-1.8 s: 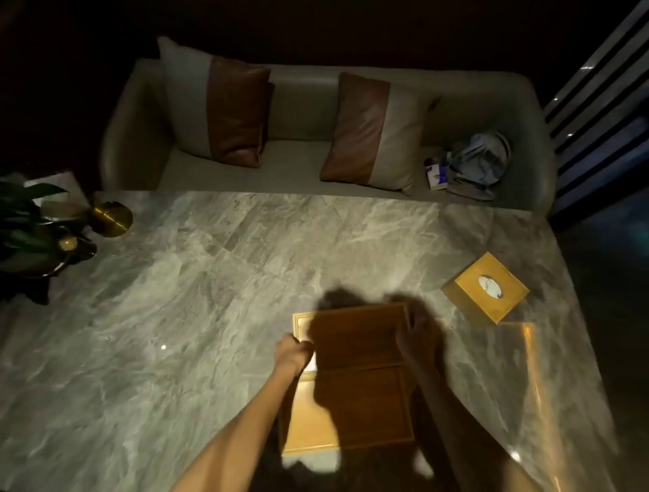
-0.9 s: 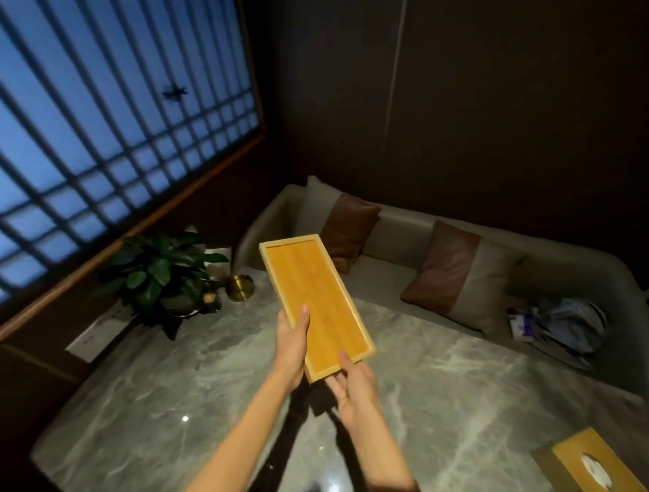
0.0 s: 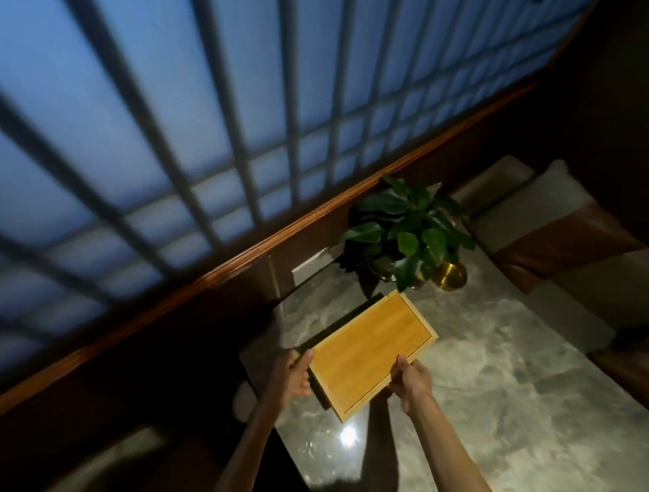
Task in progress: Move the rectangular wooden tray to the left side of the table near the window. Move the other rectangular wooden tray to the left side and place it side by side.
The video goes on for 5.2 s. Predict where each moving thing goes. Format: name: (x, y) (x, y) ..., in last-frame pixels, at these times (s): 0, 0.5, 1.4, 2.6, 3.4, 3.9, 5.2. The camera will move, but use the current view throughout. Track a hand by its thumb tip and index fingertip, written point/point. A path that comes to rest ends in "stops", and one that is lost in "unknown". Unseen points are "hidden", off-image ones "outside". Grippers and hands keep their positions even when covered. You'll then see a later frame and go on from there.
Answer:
rectangular wooden tray: (370, 352) (344, 344) (328, 296) stops
rectangular wooden tray: outside outside outside outside outside outside (429, 379)
left hand: (310, 356)/(305, 369) (290, 358)/(285, 364) (285, 314)/(282, 318) (586, 463)/(578, 448) outside outside (397, 364)/(394, 344)
right hand: (400, 361)/(396, 366) (369, 354)/(365, 358) (353, 299)/(356, 308) outside outside outside (457, 393)/(462, 370)

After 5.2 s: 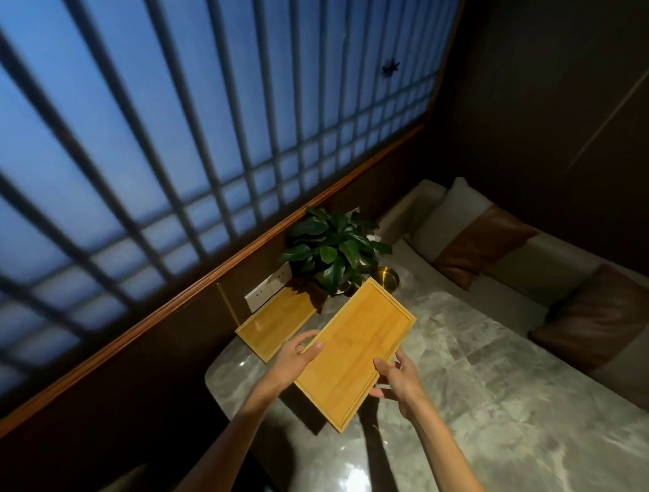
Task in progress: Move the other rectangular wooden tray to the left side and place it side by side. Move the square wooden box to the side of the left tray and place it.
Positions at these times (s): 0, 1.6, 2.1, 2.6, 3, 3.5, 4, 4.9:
rectangular wooden tray: (352, 352) (322, 352) (322, 352) (321, 351) (318, 347) (325, 340) stops
left hand: (322, 343)/(322, 330) (273, 360)/(268, 354) unknown
right hand: (376, 359)/(381, 343) (335, 350)/(353, 337) unknown

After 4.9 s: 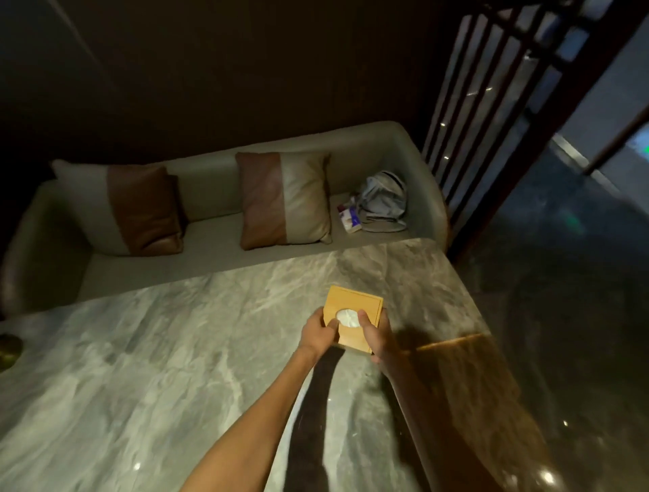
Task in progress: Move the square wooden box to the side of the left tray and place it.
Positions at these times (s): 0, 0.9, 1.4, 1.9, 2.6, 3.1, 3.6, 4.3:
square wooden tissue box: (351, 320) outside outside outside outside outside outside outside
left hand: (338, 322)/(334, 314) outside outside outside outside outside outside outside
right hand: (357, 315)/(372, 311) outside outside outside outside outside outside outside

